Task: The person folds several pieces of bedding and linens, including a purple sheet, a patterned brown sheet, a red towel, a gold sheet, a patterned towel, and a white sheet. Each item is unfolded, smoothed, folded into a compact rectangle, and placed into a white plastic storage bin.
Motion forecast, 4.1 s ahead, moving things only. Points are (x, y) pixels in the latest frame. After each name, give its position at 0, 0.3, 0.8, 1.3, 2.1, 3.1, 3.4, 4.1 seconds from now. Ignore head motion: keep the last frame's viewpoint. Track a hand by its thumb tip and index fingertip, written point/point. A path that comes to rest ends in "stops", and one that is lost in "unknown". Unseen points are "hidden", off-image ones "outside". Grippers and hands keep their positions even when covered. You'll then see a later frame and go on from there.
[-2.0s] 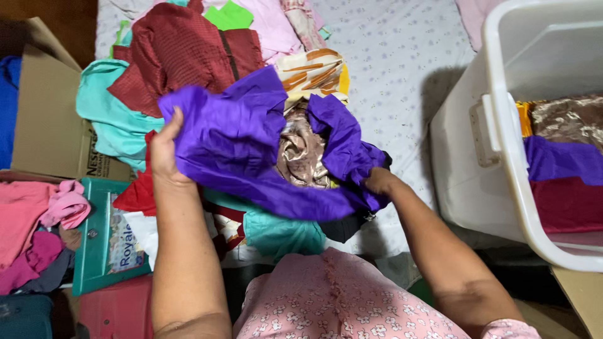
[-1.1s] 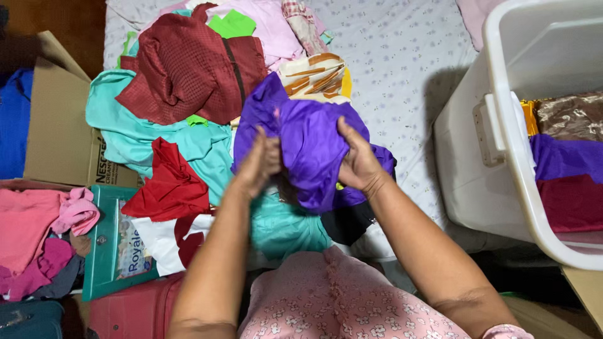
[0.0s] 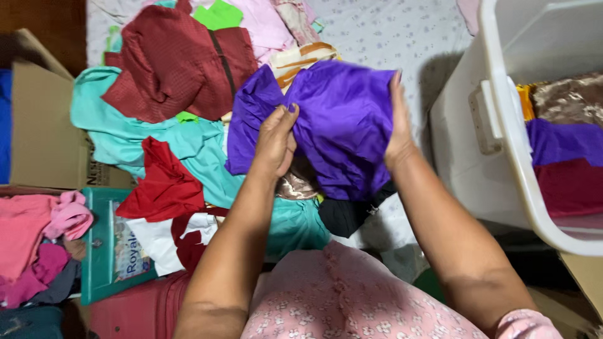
purple sheet: (325, 127) (311, 146) (325, 139) (310, 132) (332, 115) (356, 98) (372, 96) (388, 103)
left hand: (293, 115)/(300, 116) (290, 116)/(291, 104) (309, 143)/(315, 114) (296, 88)/(273, 51) (317, 90)/(327, 70) (345, 65)/(341, 54) (357, 75)/(340, 56) (365, 58)/(363, 40)
right hand: (384, 84)/(347, 90) (338, 136)/(328, 134) (356, 96)/(339, 97) (339, 131)/(327, 116) (365, 65)/(351, 62) (405, 72)/(422, 41) (446, 43)/(479, 23) (453, 82)/(448, 56)

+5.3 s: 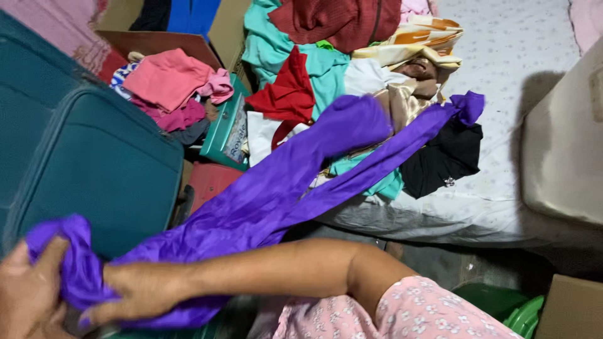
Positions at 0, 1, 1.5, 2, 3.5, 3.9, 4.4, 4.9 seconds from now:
purple sheet: (245, 207) (391, 141) (419, 156) (405, 139) (415, 143) (454, 185) (391, 243) (411, 222)
left hand: (74, 227)/(79, 220) (381, 47)/(385, 21) (431, 115)/(435, 72) (435, 84)/(452, 55) (406, 27)/(429, 22) (465, 71)/(494, 62) (424, 179)/(431, 151) (436, 205)/(439, 196)
right hand: (98, 312)/(90, 290) (464, 114)/(454, 106) (489, 118)/(463, 110) (391, 202)/(405, 170) (449, 200)/(445, 187) (437, 226)/(427, 210) (411, 225)/(396, 214) (465, 203)/(450, 196)

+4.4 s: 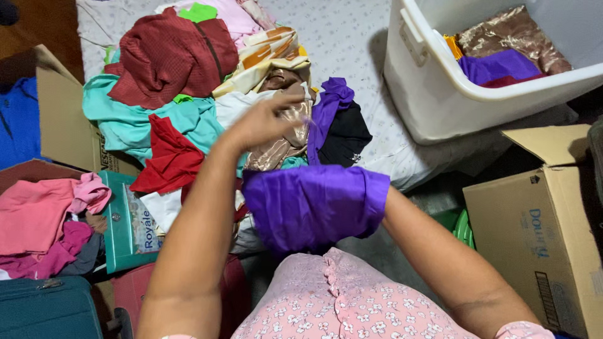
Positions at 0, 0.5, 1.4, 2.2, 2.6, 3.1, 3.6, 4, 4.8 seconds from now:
purple sheet: (316, 202) (327, 173) (461, 145) (382, 144) (357, 165) (331, 119) (336, 112) (344, 98) (341, 144)
left hand: (305, 136)/(298, 111) (331, 148)/(332, 139) (462, 79)/(480, 100) (328, 124)/(305, 104) (332, 133)/(333, 131) (321, 88)/(334, 89) (317, 76)/(335, 78) (330, 56)/(350, 57) (282, 121)/(298, 123)
right hand: (319, 178)/(305, 178) (353, 131)/(341, 133) (377, 176)/(383, 161) (387, 147)/(391, 133) (320, 169)/(329, 133) (325, 207)/(367, 154) (407, 106)/(405, 99) (355, 109)/(347, 103) (398, 120)/(374, 114)

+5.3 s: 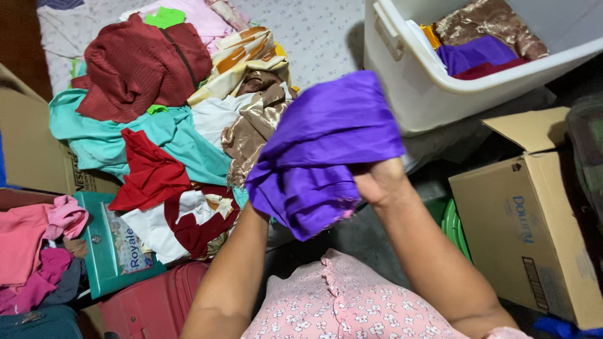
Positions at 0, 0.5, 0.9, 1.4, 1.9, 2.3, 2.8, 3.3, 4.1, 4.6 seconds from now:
purple sheet: (322, 151) (298, 125) (295, 115) (355, 141) (318, 156) (352, 145) (320, 166) (370, 139) (458, 25) outside
left hand: (291, 145)/(306, 141) (294, 153)/(310, 143) (289, 154)/(301, 145) (273, 167)/(275, 158) (174, 157)/(173, 139) (338, 202)/(344, 162) (222, 166)/(254, 157) (302, 143)/(311, 131) (368, 31)/(369, 15) outside
right hand: (368, 115)/(337, 110) (340, 86)/(308, 84) (354, 74)/(321, 72) (462, 78)/(413, 66) (424, 112)/(391, 107) (370, 135)/(340, 127) (373, 141)/(340, 131) (427, 110)/(400, 102) (513, 36)/(490, 30) outside

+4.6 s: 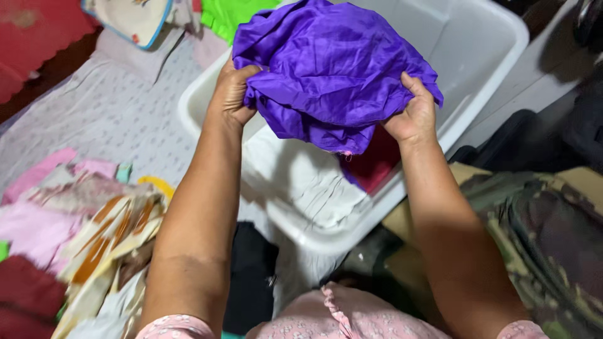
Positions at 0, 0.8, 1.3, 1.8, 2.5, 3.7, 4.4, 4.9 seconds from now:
purple sheet: (330, 73) (363, 122) (370, 125) (347, 130) stops
shiny brown patterned cloth with grommets: hidden hidden hidden hidden (194, 284) (186, 257) (182, 274) (178, 280)
left hand: (262, 69)/(259, 37) (346, 154)/(333, 145) (333, 124)/(313, 117) (199, 161)/(175, 154) (190, 333)/(190, 328) (142, 302)/(163, 283) (160, 301)/(163, 280) (161, 295)/(143, 276)
right hand: (404, 71)/(383, 62) (396, 88)/(398, 92) (357, 86)/(356, 87) (167, 128)/(158, 120) (201, 254)/(222, 242) (208, 222)/(195, 234) (179, 248)/(167, 261) (184, 244)/(175, 256)

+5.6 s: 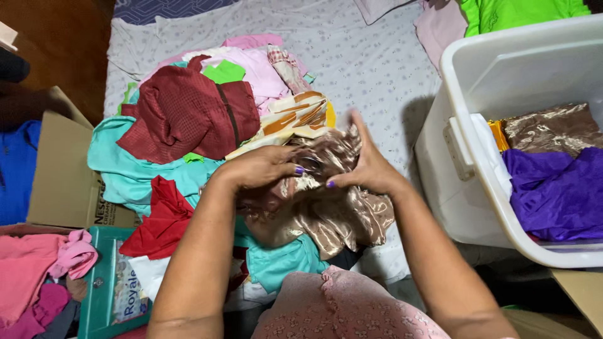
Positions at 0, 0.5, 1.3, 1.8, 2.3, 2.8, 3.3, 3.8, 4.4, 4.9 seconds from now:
shiny brown patterned cloth with grommets: (320, 193) (318, 191) (321, 159) (360, 133) (336, 204) (329, 173) (334, 125) (349, 117) (340, 138) (342, 183)
left hand: (298, 169)/(305, 159) (277, 207)/(282, 188) (228, 122)/(229, 76) (233, 151)/(266, 136) (267, 198)/(279, 178) (259, 158)/(274, 145) (267, 80)/(265, 56) (253, 50)/(259, 48) (244, 83)/(236, 75) (229, 137)/(232, 130)
right hand: (333, 186)/(349, 129) (333, 172)/(323, 154) (399, 136)/(398, 119) (435, 155)/(408, 141) (393, 189)/(382, 173) (401, 131)/(378, 125) (396, 84)/(388, 81) (419, 63)/(418, 65) (410, 96)/(442, 96) (443, 127)/(443, 119)

